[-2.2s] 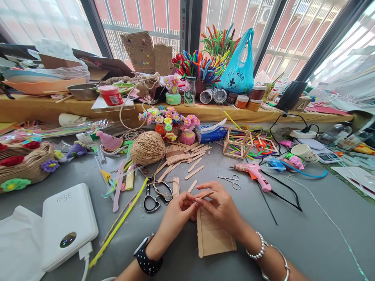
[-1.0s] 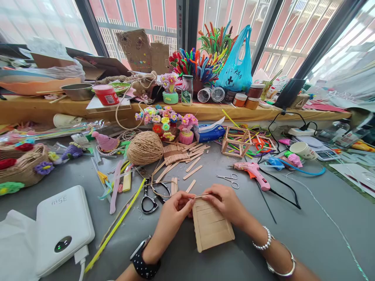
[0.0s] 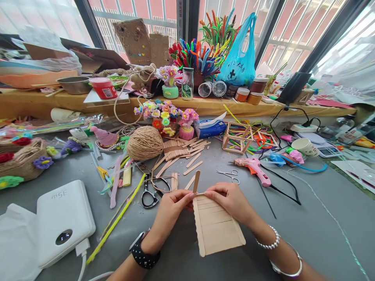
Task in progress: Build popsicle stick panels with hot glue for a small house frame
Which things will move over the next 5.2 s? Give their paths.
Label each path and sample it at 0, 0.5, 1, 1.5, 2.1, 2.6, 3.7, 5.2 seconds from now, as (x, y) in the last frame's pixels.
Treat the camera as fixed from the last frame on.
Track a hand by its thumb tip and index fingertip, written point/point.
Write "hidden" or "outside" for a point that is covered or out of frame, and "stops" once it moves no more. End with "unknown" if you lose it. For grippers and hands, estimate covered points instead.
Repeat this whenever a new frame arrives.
square popsicle stick panel: (217, 223) (217, 223) (216, 221) (217, 221) (210, 210) (208, 198) (198, 193) (195, 188)
single wooden popsicle stick: (196, 183) (196, 183) (196, 181) (195, 180) (188, 171) hidden hidden (234, 170)
left hand: (197, 194)/(198, 197) (196, 194)/(198, 197) (195, 193)/(197, 196) (194, 192)/(196, 196) (186, 185)/(185, 195) (181, 186)/(192, 191) (188, 190)/(191, 199) (189, 189)/(190, 186)
right hand: (207, 192)/(204, 198) (208, 191)/(204, 198) (209, 192)/(205, 192) (212, 189)/(209, 195) (213, 184)/(212, 189) (220, 176)/(218, 181) (217, 181)/(215, 191) (235, 169)/(228, 173)

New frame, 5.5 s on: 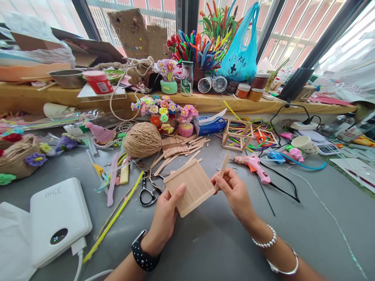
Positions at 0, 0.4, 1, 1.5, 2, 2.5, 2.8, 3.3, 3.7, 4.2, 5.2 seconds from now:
square popsicle stick panel: (189, 188) (186, 191) (186, 192) (189, 195) (191, 195) (193, 199) (194, 199) (195, 200) (195, 200) (189, 195) (191, 198)
single wooden popsicle stick: (223, 168) (225, 166) (211, 172) stops
left hand: (186, 186)/(187, 180) (188, 186)/(185, 180) (190, 188)/(186, 182) (194, 190)/(190, 184) (194, 190)/(192, 182) (197, 193)/(195, 184) (198, 195)/(195, 186) (198, 194)/(197, 182) (196, 195)/(196, 182) (192, 189)/(190, 177) (194, 191)/(193, 179)
right hand: (218, 176)/(217, 178) (221, 172)/(220, 177) (211, 185)/(208, 186) (210, 187)/(213, 197) (211, 185)/(213, 197) (210, 189)/(217, 199) (213, 188)/(221, 202) (213, 186)/(216, 200) (214, 186)/(212, 202) (208, 194)/(218, 205) (208, 190)/(216, 201)

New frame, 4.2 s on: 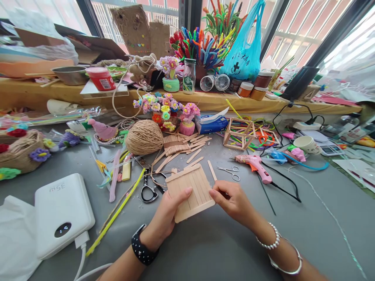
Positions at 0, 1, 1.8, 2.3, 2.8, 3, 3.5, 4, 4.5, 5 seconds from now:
square popsicle stick panel: (190, 193) (192, 195) (193, 194) (194, 196) (196, 198) (194, 197) (192, 196) stops
left hand: (193, 187)/(191, 175) (195, 189)/(194, 177) (194, 189)/(197, 180) (198, 192)/(200, 179) (198, 193)/(197, 175) (197, 191)/(195, 177) (196, 192)/(195, 180) (194, 193)/(191, 185) (193, 194)/(195, 183) (194, 193)/(196, 177)
right hand: (209, 191)/(219, 203) (209, 188)/(217, 199) (210, 181)/(210, 194) (211, 182)/(217, 195) (214, 182)/(207, 194) (211, 179)/(200, 186) (211, 182)/(210, 196) (210, 191)/(204, 198) (210, 197)/(210, 201) (213, 191)/(209, 199)

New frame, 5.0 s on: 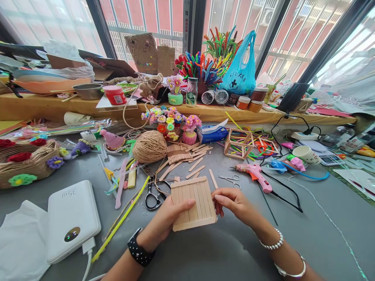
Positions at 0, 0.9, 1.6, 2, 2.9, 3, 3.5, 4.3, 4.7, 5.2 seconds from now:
square popsicle stick panel: (193, 204) (194, 206) (196, 217) (198, 219) (190, 200) stops
left hand: (197, 200)/(198, 185) (198, 202)/(197, 186) (199, 214)/(204, 198) (200, 216)/(205, 198) (195, 196)/(193, 184) (195, 196)/(195, 188) (193, 198)/(194, 192) (189, 193)/(188, 185) (193, 197)/(194, 192) (191, 195)/(191, 185)
right hand: (215, 198)/(211, 206) (215, 202)/(216, 209) (217, 210)/(225, 224) (221, 217)/(232, 228) (214, 186)/(213, 189) (209, 193)/(210, 199) (208, 200)/(214, 210) (220, 185)/(228, 201) (207, 201)/(215, 212) (209, 204)/(216, 216)

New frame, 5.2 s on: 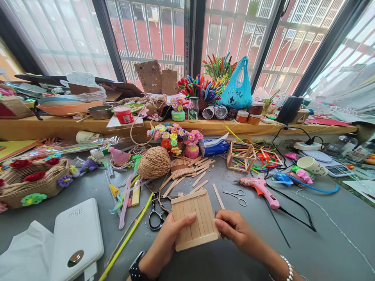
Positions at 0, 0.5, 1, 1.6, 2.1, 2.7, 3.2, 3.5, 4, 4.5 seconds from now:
left hand: (196, 213)/(195, 201) (199, 212)/(201, 204) (198, 217)/(203, 208) (201, 216)/(203, 204) (199, 212)/(201, 207) (199, 212)/(202, 207) (199, 210)/(201, 205) (198, 210)/(201, 206) (198, 212)/(201, 204) (197, 210)/(195, 197)
right hand: (215, 223)/(222, 236) (217, 213)/(221, 229) (219, 225)/(226, 239) (219, 215)/(226, 235) (222, 209)/(222, 225) (219, 206)/(221, 223) (219, 214)/(223, 227) (219, 212)/(223, 227) (222, 212)/(225, 228) (220, 208)/(223, 230)

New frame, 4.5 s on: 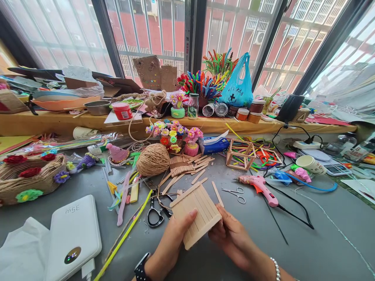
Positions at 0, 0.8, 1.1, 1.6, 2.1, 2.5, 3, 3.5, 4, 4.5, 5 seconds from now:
square popsicle stick panel: (196, 215) (196, 217) (196, 216) (196, 217) (194, 215) (196, 216) (199, 219) (200, 222) (202, 225) (203, 227) (205, 230)
left hand: (196, 208)/(195, 195) (197, 209)/(200, 203) (196, 209)/(200, 202) (197, 211)/(202, 204) (193, 211)/(197, 209) (198, 213)/(201, 210) (202, 214)/(201, 210) (203, 217)/(201, 212) (205, 220)/(204, 213) (206, 221)/(204, 215) (208, 226)/(205, 218)
right hand: (219, 206)/(223, 227) (217, 220)/(226, 233) (221, 206)/(223, 231) (219, 212)/(226, 234) (210, 222)/(215, 241) (207, 211)/(203, 227) (215, 207)/(218, 218) (217, 208)/(219, 220) (219, 206)/(223, 222) (218, 205)/(224, 220) (222, 206)/(225, 222)

